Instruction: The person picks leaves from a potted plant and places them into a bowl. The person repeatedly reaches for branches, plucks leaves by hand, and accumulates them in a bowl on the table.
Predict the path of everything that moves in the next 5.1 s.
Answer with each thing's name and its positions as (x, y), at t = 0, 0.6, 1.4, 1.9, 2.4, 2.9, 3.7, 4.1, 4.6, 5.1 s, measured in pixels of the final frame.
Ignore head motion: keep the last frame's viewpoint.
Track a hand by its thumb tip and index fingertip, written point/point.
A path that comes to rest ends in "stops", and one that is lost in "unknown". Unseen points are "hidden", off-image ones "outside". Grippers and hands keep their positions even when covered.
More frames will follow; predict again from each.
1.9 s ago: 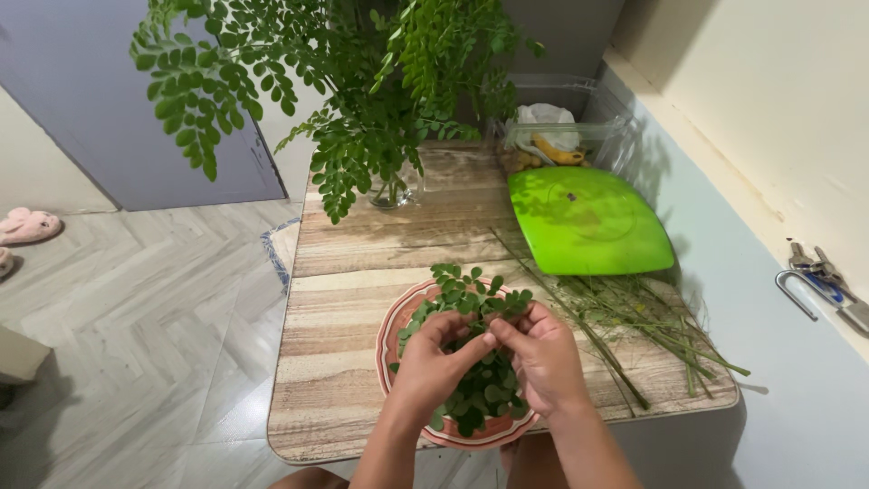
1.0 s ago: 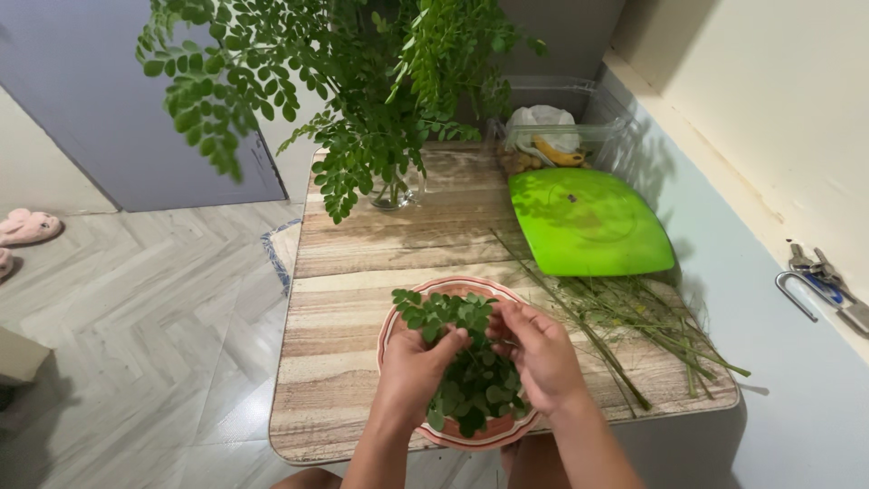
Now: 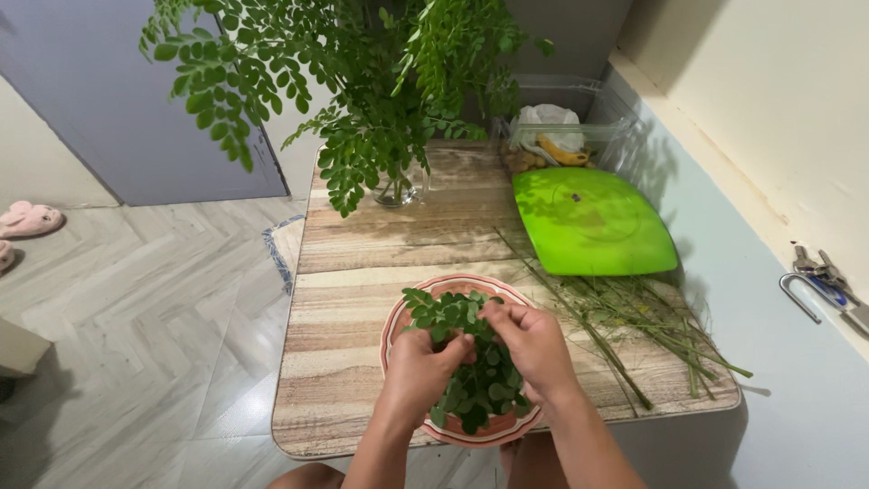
small moringa sprig: (451, 314) (452, 315) (454, 315) (450, 312) (462, 304) (472, 301) (476, 299) (475, 300) (472, 300) (466, 309)
left hand: (469, 337)/(470, 350) (472, 338)/(473, 350) (476, 338)/(477, 347) (472, 330)/(476, 339) (487, 339)/(484, 324) (470, 323)/(475, 328) (478, 328)/(476, 332) (472, 322)/(473, 321) (460, 315)/(468, 319) (468, 323)/(475, 321)
right hand: (495, 309)/(484, 321) (497, 305)/(486, 314) (489, 311)/(481, 316) (488, 316)/(482, 322) (480, 322)/(478, 331) (493, 318)/(479, 320) (495, 320)/(486, 322) (493, 323)/(487, 328) (488, 323)/(485, 327) (486, 325)/(493, 318)

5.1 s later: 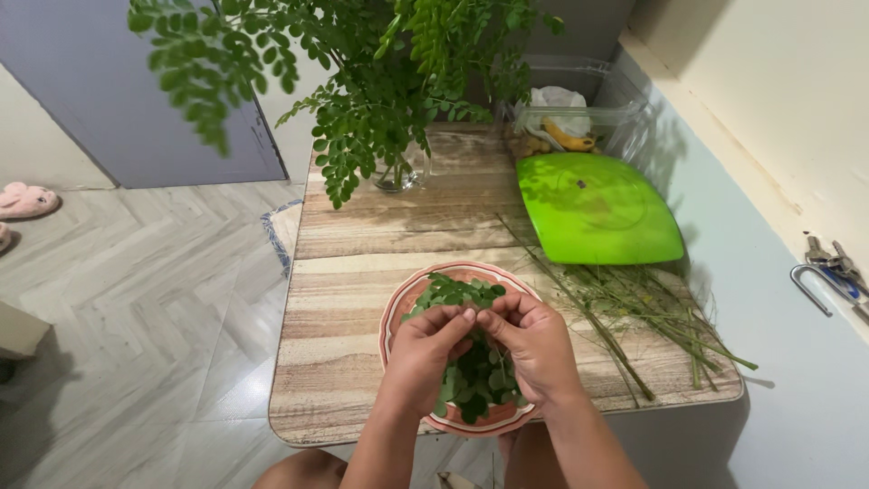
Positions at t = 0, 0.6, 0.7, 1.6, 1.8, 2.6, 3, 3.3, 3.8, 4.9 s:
small moringa sprig: (464, 299) (458, 292) (461, 294) (461, 291) (463, 292) (465, 293) (473, 293) (478, 294) (481, 290) (475, 295)
right hand: (485, 315)/(492, 308) (508, 298)/(493, 299) (503, 295)/(488, 299) (495, 300)/(482, 306) (493, 298)/(480, 306) (486, 310)/(479, 316) (488, 312)/(486, 315) (490, 313)/(475, 311) (492, 310)/(489, 314) (485, 320)/(488, 311)

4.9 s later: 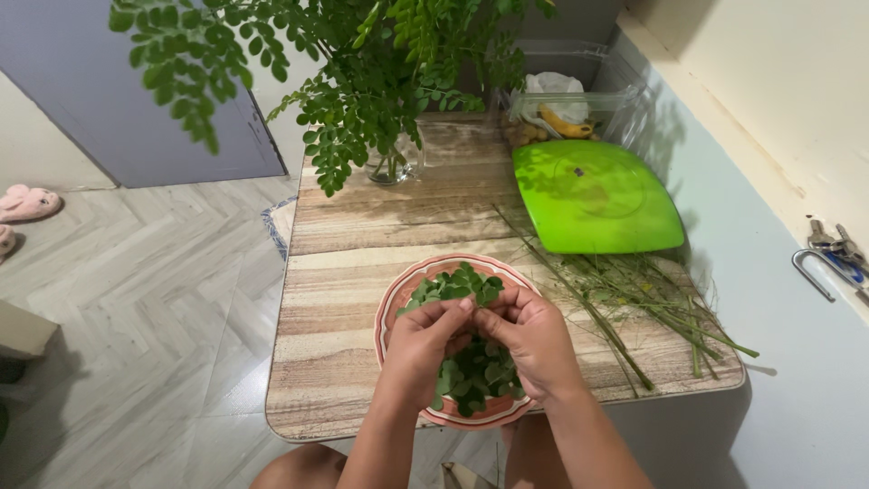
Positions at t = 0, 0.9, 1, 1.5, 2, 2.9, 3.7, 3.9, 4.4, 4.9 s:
left hand: (462, 305)/(473, 306) (465, 305)/(473, 314) (467, 303)/(473, 316) (470, 309)/(477, 318) (474, 315)/(471, 324) (463, 296)/(471, 300) (467, 294)/(472, 297) (465, 295)/(474, 290) (461, 289)/(475, 291) (468, 292)/(474, 298)
right hand: (483, 314)/(485, 304) (494, 296)/(483, 307) (489, 299)/(480, 307) (490, 294)/(480, 301) (484, 303)/(477, 307) (485, 308)/(477, 309) (487, 302)/(481, 305) (490, 304)/(483, 308) (488, 306)/(482, 309) (484, 312)/(476, 313)

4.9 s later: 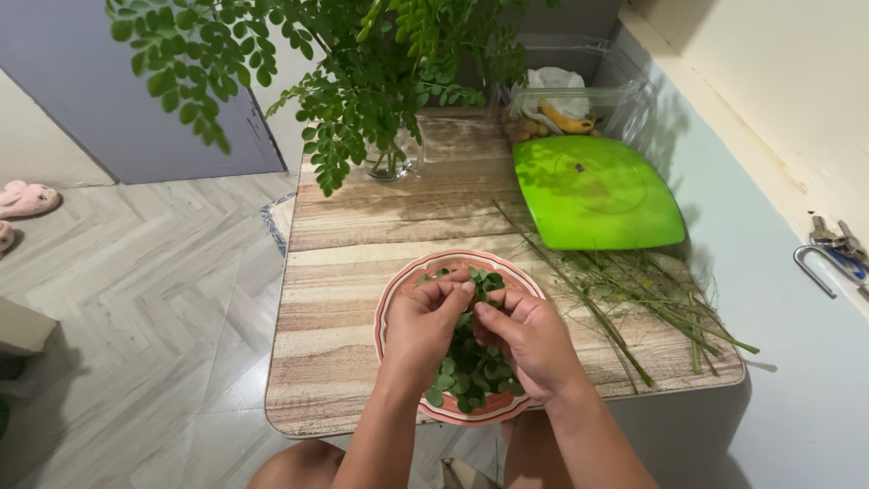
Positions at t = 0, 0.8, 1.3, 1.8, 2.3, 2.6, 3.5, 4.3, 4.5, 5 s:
small moringa sprig: (474, 295) (473, 297) (468, 297) (474, 305) (499, 299) (515, 297) hidden hidden hidden hidden
large leafy moringa branch: (436, 23) (436, 23) (436, 23) (436, 23) (436, 23) (436, 23) (436, 23) (436, 23) (436, 23) outside
left hand: (468, 286)/(474, 292) (464, 287)/(472, 284) (451, 282)/(460, 286) (462, 285)/(472, 282) (458, 302)/(461, 300) (492, 335)/(488, 323) (448, 298)/(449, 292) (355, 231)/(383, 214) (349, 230)/(376, 211) (366, 230)/(379, 213)
right hand: (483, 306)/(476, 307) (475, 313)/(475, 315) (475, 318)/(476, 308) (475, 321)/(488, 301) (508, 288)/(518, 271) (519, 277)/(533, 261) (607, 276)/(606, 270) (475, 182)/(467, 173) (446, 131)/(438, 123) (429, 95)/(428, 84)

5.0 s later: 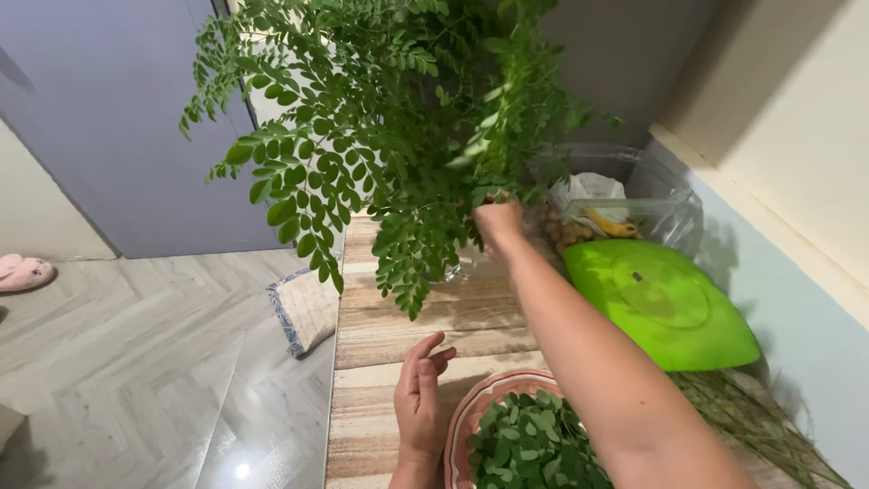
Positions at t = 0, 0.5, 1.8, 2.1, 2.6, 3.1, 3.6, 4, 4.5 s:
large leafy moringa branch: (513, 106) (623, 76) (791, 213) outside (764, 111) (548, 24) (499, 130) stops
leafy moringa sprig: hidden hidden (451, 295) (458, 294) (395, 293) (436, 323) (440, 308) (460, 333) (467, 373)
left hand: (427, 362)/(436, 338) (436, 362)/(441, 342) (511, 351)/(507, 333) (520, 340)/(515, 327) (443, 337)/(441, 315) (445, 380)/(437, 370) (455, 356)/(448, 350) (476, 382)/(479, 380) (465, 429)/(476, 423)
right hand: (478, 209)/(475, 198) (518, 170)/(514, 154) (533, 313)/(534, 306) (532, 313)/(531, 310) (539, 223)/(541, 221) (473, 158)/(480, 153) (488, 238)/(479, 236) (543, 352)/(524, 356) (549, 407)/(536, 404)

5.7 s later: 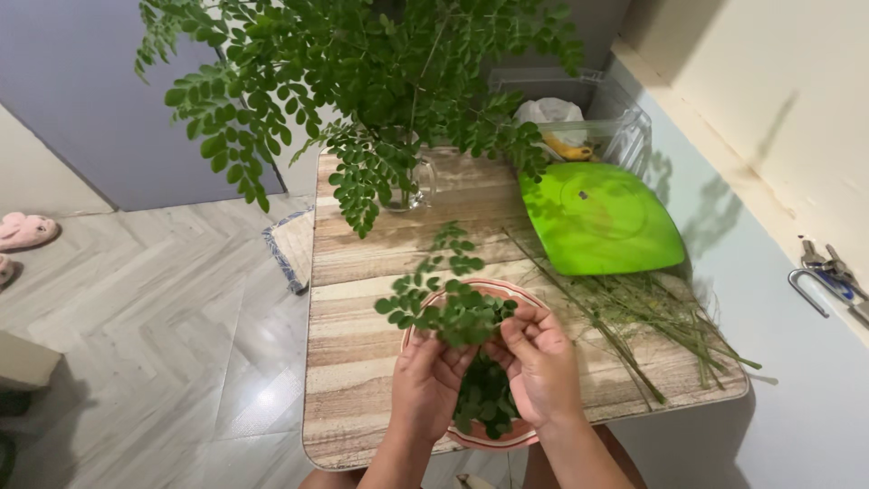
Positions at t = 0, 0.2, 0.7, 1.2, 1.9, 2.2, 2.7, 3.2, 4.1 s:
leafy moringa sprig: (445, 289) (445, 286) (453, 286) (439, 283) (434, 282) (446, 281) (453, 280) (453, 281) (471, 288)
left hand: (434, 336)/(442, 313) (438, 336)/(444, 315) (443, 340)/(454, 330) (432, 331)/(443, 323) (430, 331)/(442, 323) (436, 328)/(447, 327) (446, 333)/(458, 319) (443, 333)/(453, 319) (455, 339)/(469, 333)
right hand: (512, 321)/(518, 313) (516, 318)/(515, 314) (503, 322)/(492, 323) (503, 323)/(484, 326) (497, 326)/(483, 326) (506, 317)/(485, 323) (521, 312)/(502, 313) (501, 327)/(491, 328) (506, 324)/(493, 319)

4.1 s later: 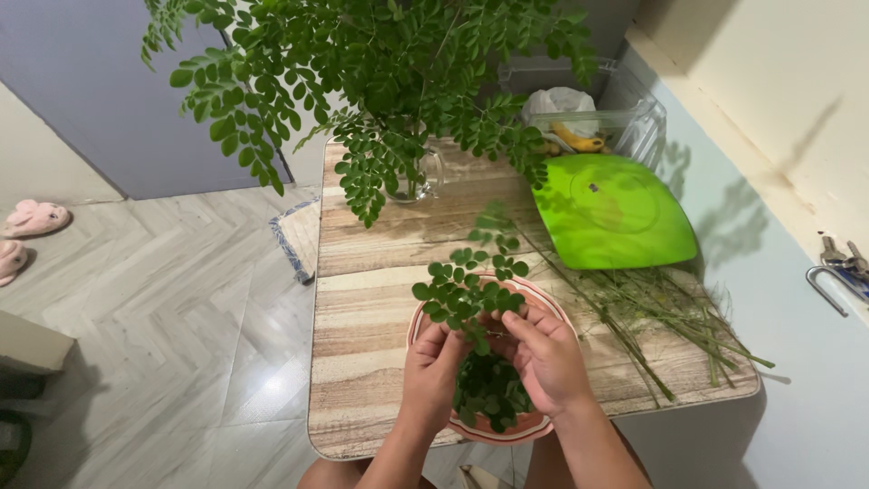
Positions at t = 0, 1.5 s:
right hand: (511, 316)/(498, 311) (504, 335)/(500, 302)

